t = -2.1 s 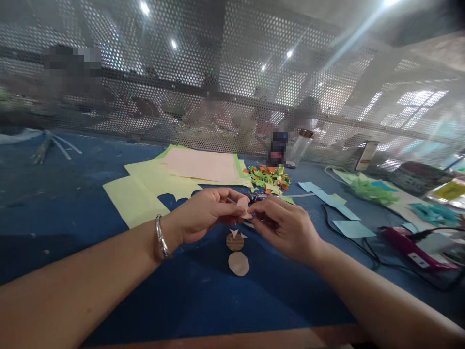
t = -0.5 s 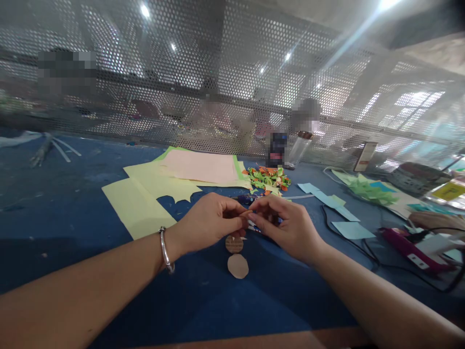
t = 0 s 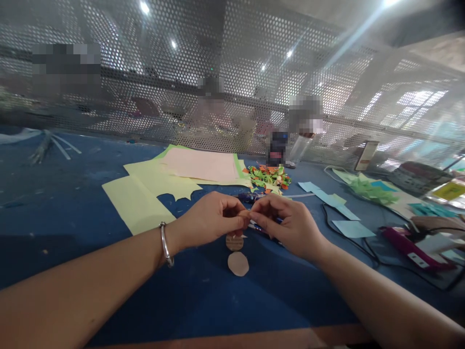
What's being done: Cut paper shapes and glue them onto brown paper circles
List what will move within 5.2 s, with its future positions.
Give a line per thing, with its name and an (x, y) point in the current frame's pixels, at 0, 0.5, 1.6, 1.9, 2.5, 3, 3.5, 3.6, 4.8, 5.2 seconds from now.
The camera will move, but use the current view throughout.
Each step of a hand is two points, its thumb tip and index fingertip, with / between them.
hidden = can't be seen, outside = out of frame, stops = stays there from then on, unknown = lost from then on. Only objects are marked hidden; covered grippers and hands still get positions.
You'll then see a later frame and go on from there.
folded pink paper piece: (246, 214) (245, 217) (234, 227) (233, 227) (230, 228) stops
pink paper circle: (238, 264) (238, 264) (238, 264) (238, 264) (242, 270) (240, 208) (242, 213) (240, 215) (249, 209) (250, 209)
left hand: (248, 222)/(247, 229) (251, 222)/(246, 232) (242, 240)/(239, 235) (239, 263)/(241, 266) (246, 268)/(237, 267) (248, 205)/(239, 196) (252, 215)/(241, 210) (251, 222)/(248, 209) (255, 216)/(252, 206) (250, 212)/(251, 207)
right hand: (250, 216)/(253, 217) (251, 217)/(254, 220) (251, 226)/(252, 232) (252, 219)/(254, 225) (252, 220)/(253, 225) (255, 220)/(249, 213) (253, 224)/(246, 218) (253, 223)/(247, 220) (253, 216)/(255, 218) (255, 215)/(256, 216)

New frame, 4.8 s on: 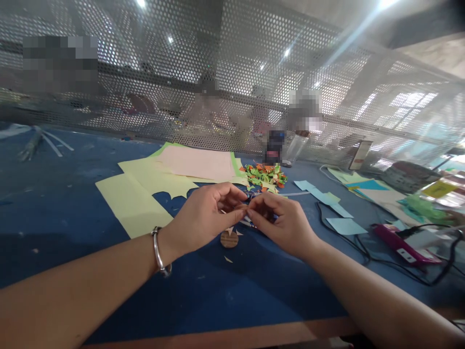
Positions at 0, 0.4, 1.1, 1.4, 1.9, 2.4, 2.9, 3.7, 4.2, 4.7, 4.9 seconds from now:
pink paper circle: (243, 207) (244, 206) (241, 215) (238, 217) (243, 216) (245, 215) (238, 202) (248, 206) (246, 207) (246, 209) (243, 211)
left hand: (250, 213)/(247, 203) (246, 210)/(246, 205) (238, 220)/(246, 200) (232, 222)/(238, 205) (241, 219)/(245, 214) (245, 219)/(247, 220) (241, 205)/(237, 206) (255, 216)/(252, 207) (253, 211)/(248, 208) (251, 215)/(248, 212) (249, 216)/(245, 212)
right hand: (249, 214)/(250, 215) (250, 213)/(251, 214) (248, 221)/(252, 224) (246, 224)/(249, 226) (248, 224)/(254, 227) (252, 225)/(256, 227) (250, 220)/(244, 214) (253, 212)/(253, 212) (250, 210)/(253, 210) (249, 211)/(249, 207) (249, 213)/(248, 210)

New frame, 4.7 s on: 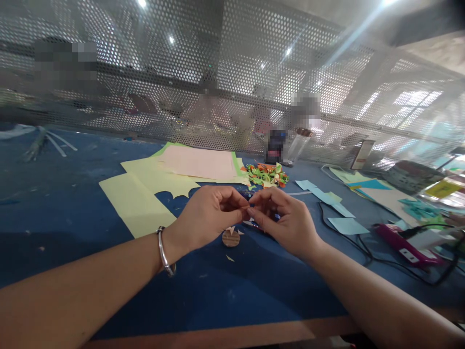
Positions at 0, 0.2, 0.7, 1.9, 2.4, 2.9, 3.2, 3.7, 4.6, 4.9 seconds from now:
folded pink paper piece: (225, 223) (225, 223) (225, 223) (225, 223) (225, 223) (224, 220) (223, 219) (237, 211) stops
pink paper circle: (247, 208) (245, 210) (243, 210) (258, 199) (260, 201) (257, 196) (250, 196) (244, 211) (243, 206) (241, 206)
left hand: (252, 214)/(249, 211) (251, 215)/(246, 212) (245, 218)/(242, 203) outside unknown
right hand: (250, 210)/(251, 206) (251, 212)/(249, 209) (247, 213)/(248, 211) (261, 198)/(266, 204) (262, 201)/(267, 205) (259, 196)/(264, 201) (253, 197)/(257, 202) (250, 209)/(251, 211) (251, 211)/(249, 210) (250, 208)/(246, 208)

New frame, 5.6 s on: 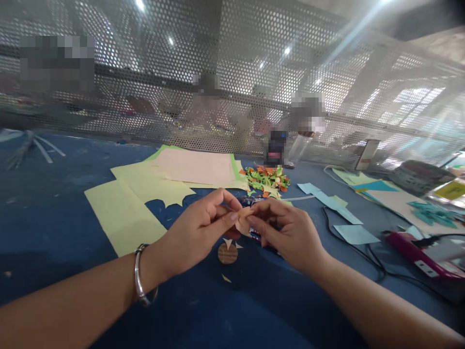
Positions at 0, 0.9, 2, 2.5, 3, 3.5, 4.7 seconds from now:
folded pink paper piece: (243, 223) (241, 229) (246, 225) (229, 206) (214, 192) (202, 178) (216, 192)
pink paper circle: (246, 216) (243, 224) (249, 221) (232, 197) (214, 185) (201, 171) (218, 186)
blue hot glue gun: (254, 202) (254, 202) (254, 202) (254, 202) (254, 202) (265, 188) (325, 165)
left hand: (245, 212)/(243, 216) (250, 224)/(236, 207) (245, 225)/(251, 226) (233, 204)/(228, 207) (219, 194)/(211, 193) (207, 180)/(199, 179) (219, 193)/(212, 194)
right hand: (248, 220)/(248, 219) (246, 223)/(248, 223) (253, 215)/(252, 227) (257, 211)/(259, 211) (266, 220)/(276, 219) (275, 199)/(281, 201) (319, 170)/(311, 177)

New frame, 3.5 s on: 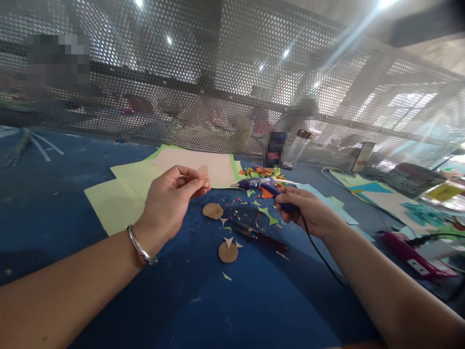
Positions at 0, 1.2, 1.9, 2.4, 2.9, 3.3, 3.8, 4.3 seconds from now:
folded pink paper piece: (204, 177) (218, 191) (218, 191) (224, 196) (224, 196) (223, 196) (223, 193) (220, 191)
pink paper circle: (203, 171) (220, 185) (220, 184) (226, 189) (226, 189) (226, 189) (225, 186) (222, 182)
blue hot glue gun: (266, 188) (324, 166) (277, 194) (274, 200) (275, 201) (274, 201) (275, 200) (276, 197)
left hand: (209, 179)/(201, 179) (221, 192)/(213, 193) (220, 193)/(213, 193) (225, 196)/(219, 199) (225, 196)/(219, 200) (225, 197)/(218, 200) (223, 196)/(218, 198) (219, 193)/(214, 194)
right hand: (275, 199)/(280, 201) (318, 171)/(310, 178) (265, 208)/(271, 216) (263, 213)/(273, 226) (265, 214)/(276, 227) (266, 213)/(278, 227) (267, 212)/(278, 227) (265, 209)/(277, 226)

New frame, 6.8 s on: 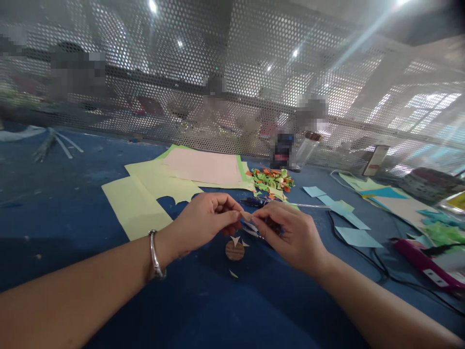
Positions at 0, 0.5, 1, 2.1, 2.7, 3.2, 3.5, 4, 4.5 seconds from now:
left hand: (244, 215)/(244, 218) (248, 209)/(241, 210) (252, 208)/(248, 205) (255, 216)/(249, 208) (255, 211)/(252, 208) (247, 212)/(248, 200) (244, 211)/(242, 201) (247, 214)/(242, 202) (243, 216)/(242, 217)
right hand: (258, 220)/(253, 225) (256, 220)/(254, 224) (253, 224)/(254, 225) (258, 221)/(254, 222) (256, 223)/(253, 222) (258, 223)/(257, 220) (273, 212)/(277, 215) (256, 226)/(258, 226) (268, 217)/(271, 222)

